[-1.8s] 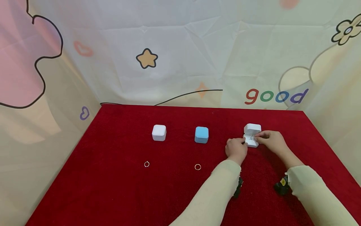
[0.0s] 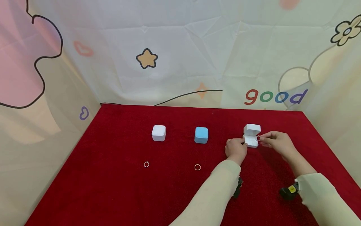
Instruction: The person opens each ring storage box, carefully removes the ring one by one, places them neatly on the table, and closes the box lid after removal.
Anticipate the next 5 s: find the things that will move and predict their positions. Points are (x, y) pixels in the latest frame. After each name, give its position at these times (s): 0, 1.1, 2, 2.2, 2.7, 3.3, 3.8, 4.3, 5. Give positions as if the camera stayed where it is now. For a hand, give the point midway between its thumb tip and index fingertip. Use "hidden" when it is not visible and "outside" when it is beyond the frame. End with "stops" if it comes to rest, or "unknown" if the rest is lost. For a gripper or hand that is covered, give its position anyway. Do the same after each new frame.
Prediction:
silver ring: (258, 139) (263, 146) (261, 158) (261, 160) (261, 164) (262, 166) (262, 169) (261, 171) (260, 172)
right hand: (257, 136) (261, 144) (259, 157) (259, 159) (260, 162) (260, 165) (260, 166) (260, 168) (258, 169)

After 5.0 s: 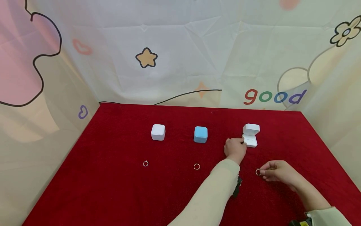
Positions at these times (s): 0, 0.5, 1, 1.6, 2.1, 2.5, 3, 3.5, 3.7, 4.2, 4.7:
right hand: (257, 169) (257, 170) (257, 169) (256, 169) (256, 169) (256, 168) (257, 168) (261, 151) (264, 140) (262, 131) (262, 127)

